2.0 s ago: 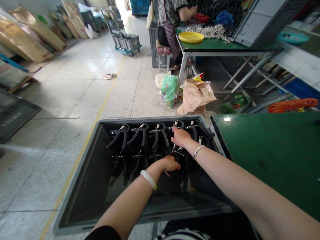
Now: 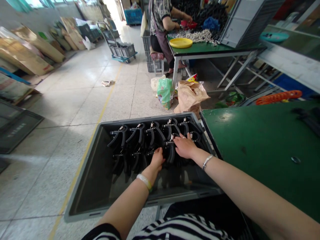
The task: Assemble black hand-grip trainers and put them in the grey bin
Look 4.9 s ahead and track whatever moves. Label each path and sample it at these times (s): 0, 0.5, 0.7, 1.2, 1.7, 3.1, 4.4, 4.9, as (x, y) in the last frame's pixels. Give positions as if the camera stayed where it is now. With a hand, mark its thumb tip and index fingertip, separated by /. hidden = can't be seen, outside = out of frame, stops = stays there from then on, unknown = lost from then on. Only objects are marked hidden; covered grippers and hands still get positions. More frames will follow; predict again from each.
right hand: (176, 147)/(173, 140) (171, 152)/(169, 141) (171, 151)/(170, 140) (169, 151)/(170, 139) (175, 148)/(175, 138) unknown

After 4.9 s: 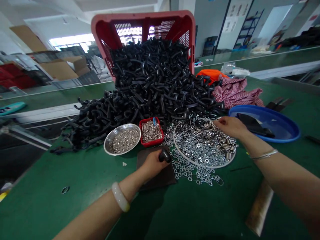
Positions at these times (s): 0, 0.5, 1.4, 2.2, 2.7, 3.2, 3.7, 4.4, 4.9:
black grip handle with thick slotted head: (164, 157) (181, 150) (177, 147) (189, 149) (166, 156) (161, 159) (160, 160) (166, 175) (157, 180)
silver coil spring: (215, 121) (207, 125) (201, 131) (215, 144) (181, 152) (179, 151) (174, 152) (161, 153) (166, 155)
left hand: (170, 159)/(168, 158) (182, 153)/(182, 151) (180, 151)/(181, 151) (189, 151)/(188, 148) (178, 153)/(175, 152) (171, 154)/(167, 154) (169, 154)/(166, 154) (171, 164)/(171, 164) (166, 172)/(166, 168)
right hand: (213, 122)/(217, 125) (207, 127)/(205, 125) (203, 129)/(201, 128) (214, 144)/(212, 141) (182, 145)/(184, 148) (177, 146)/(181, 150) (173, 148)/(178, 152) (161, 152)/(164, 148) (165, 147)/(168, 148)

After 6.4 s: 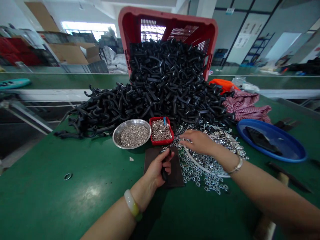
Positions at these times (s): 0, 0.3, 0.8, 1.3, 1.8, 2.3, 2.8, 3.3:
black grip handle with thick slotted head: (165, 167) (166, 168) (166, 167) (157, 169) (153, 165) (157, 158) stops
silver coil spring: (164, 150) (166, 150) (167, 150) (159, 147) (155, 148) stops
adjusting screw with black knob: hidden hidden (210, 124) (162, 159) (156, 170) (165, 156) (166, 153) (165, 156)
left hand: (170, 150)/(170, 153) (171, 151)/(171, 154) (170, 152)/(170, 155) (154, 151)/(162, 157) (145, 152)/(157, 164) (159, 150)/(161, 157) (159, 147)/(160, 154) (160, 149)/(160, 155)
right hand: (184, 141)/(182, 140) (212, 127)/(208, 129) (207, 126)/(208, 125) (163, 163)/(159, 156) (165, 185)/(155, 176) (167, 157)/(169, 158) (164, 153)/(167, 156) (166, 151)/(167, 162)

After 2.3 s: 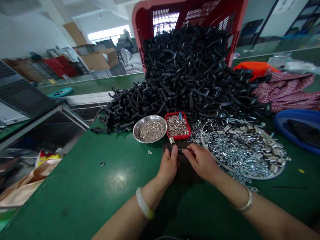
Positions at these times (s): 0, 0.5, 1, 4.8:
black grip handle with thick slotted head: (174, 153) (175, 152) (175, 152) (180, 155)
silver coil spring: (172, 141) (172, 141) (172, 143) (192, 156)
adjusting screw with black knob: (182, 151) (183, 148) (182, 151) (185, 159)
left hand: (176, 145)/(178, 152) (176, 142)/(177, 149) (176, 144)/(177, 150) (187, 163)/(184, 145)
right hand: (184, 152)/(187, 154) (181, 148)/(184, 151) (183, 146)/(184, 157) (250, 191)/(247, 166)

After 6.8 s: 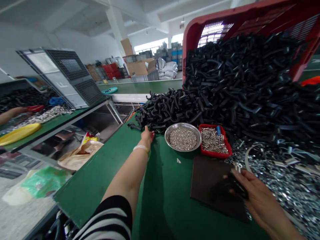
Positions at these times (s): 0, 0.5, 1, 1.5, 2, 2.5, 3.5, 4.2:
black grip handle with thick slotted head: (230, 187) (239, 192) (230, 191) (234, 195) (231, 195) (227, 193) (220, 182) (219, 184)
silver coil spring: (238, 170) (249, 177) (239, 177) (245, 176) (238, 181) (235, 186) (225, 177) (231, 181)
black grip handle with hooked end: (151, 130) (154, 119) (218, 168) (222, 169) (221, 171) (220, 178) (216, 167) (221, 171)
left hand: (149, 126)/(152, 128) (147, 111)/(150, 112) (220, 159)/(222, 163) (222, 168)/(222, 172) (224, 173)/(224, 176) (222, 173)/(220, 185) (233, 201)/(214, 161) (229, 204)/(223, 165)
right hand: (232, 170)/(230, 170) (237, 175)/(240, 175) (231, 176)/(230, 172) (234, 178)/(240, 180) (229, 182)/(232, 181) (223, 185)/(220, 190) (224, 168)/(212, 166) (217, 143)/(215, 143)

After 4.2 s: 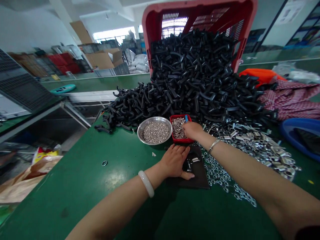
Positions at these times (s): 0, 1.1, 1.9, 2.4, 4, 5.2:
black grip handle with thick slotted head: (187, 165) (185, 165) (187, 166) (188, 167) (186, 166) (185, 172)
hammer with wooden handle: hidden hidden hidden hidden (211, 177) outside
black grip handle with hooked end: (189, 154) (182, 153) (186, 155) (190, 155) (183, 154) (180, 156)
left hand: (195, 180)/(190, 148) (185, 129)/(186, 129) (189, 154)/(187, 153) (191, 158)/(186, 157) (192, 181)/(186, 149) (191, 182)/(187, 160)
right hand: (185, 130)/(184, 131) (202, 154)/(201, 156) (205, 164)/(198, 156) (206, 166)/(198, 157) (241, 201)/(226, 179) (255, 186)/(253, 165)

